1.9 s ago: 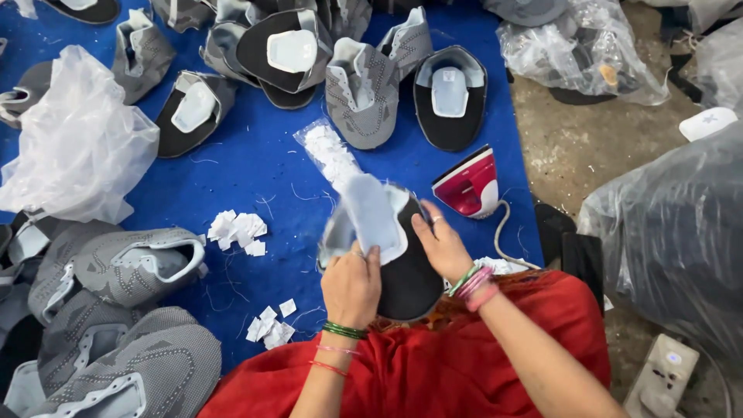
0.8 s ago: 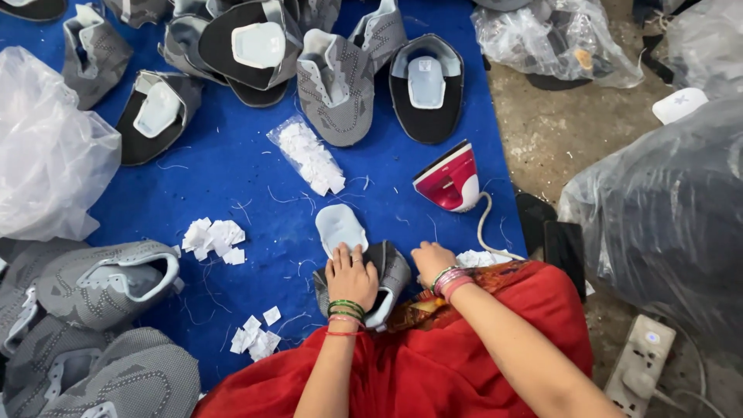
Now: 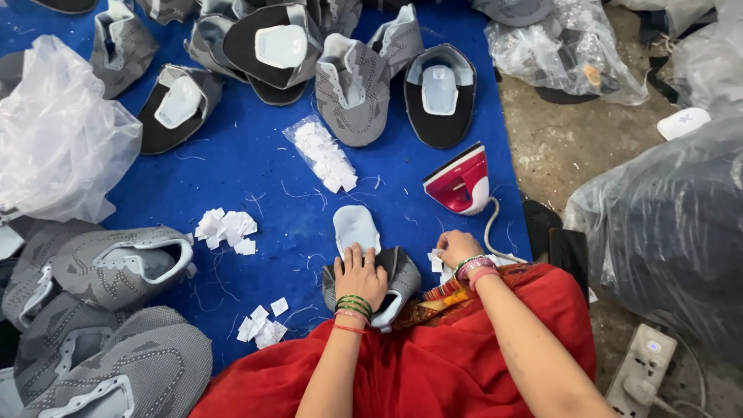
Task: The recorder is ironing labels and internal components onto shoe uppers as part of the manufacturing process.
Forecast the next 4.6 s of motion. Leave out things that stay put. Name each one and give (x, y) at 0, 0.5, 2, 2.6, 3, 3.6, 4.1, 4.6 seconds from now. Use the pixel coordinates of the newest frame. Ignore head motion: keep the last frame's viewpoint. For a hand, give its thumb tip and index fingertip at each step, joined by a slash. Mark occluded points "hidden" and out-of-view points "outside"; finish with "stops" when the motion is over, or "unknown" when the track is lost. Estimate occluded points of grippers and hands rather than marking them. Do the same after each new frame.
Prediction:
small white label: hidden (436, 255) (391, 222) (359, 220) stops
left hand: (379, 267)/(369, 246) (378, 267)/(369, 246) (384, 273)/(374, 249) (384, 273)/(374, 251) (378, 252)/(357, 225) stops
right hand: (438, 253)/(440, 249) (435, 251)/(436, 249) (389, 224)/(390, 220) (363, 216)/(363, 211) (360, 216)/(364, 213) (366, 218)/(360, 214) (360, 225)/(356, 218) (363, 226)/(356, 217)

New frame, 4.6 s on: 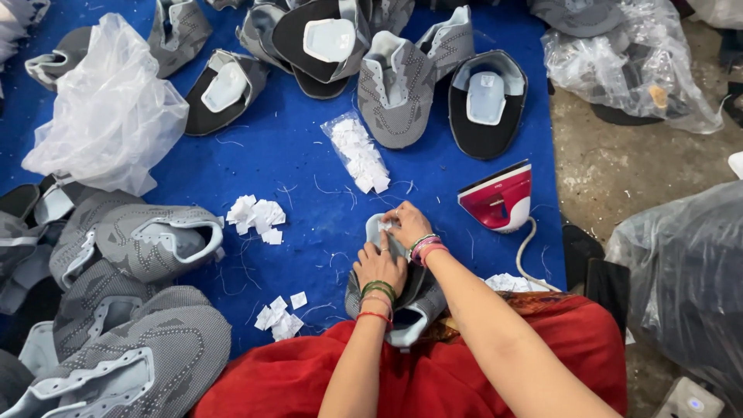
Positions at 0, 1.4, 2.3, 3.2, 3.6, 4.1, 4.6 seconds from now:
grey shoe upper with black lining and pale blue tongue: (392, 286) (398, 285) (395, 297) stops
pink and white electric iron: (499, 200) (475, 186) (430, 211) (430, 229) (433, 208) (428, 238) (433, 235)
left hand: (400, 256)/(381, 229) (402, 256)/(382, 228) (430, 299)/(404, 269) (431, 303)/(406, 270) stops
right hand: (389, 230)/(384, 220) (469, 207)/(481, 191) (394, 230)/(408, 209) (401, 246)/(410, 224) (402, 232)/(412, 211) (399, 249)/(407, 225) (407, 250)/(416, 226)

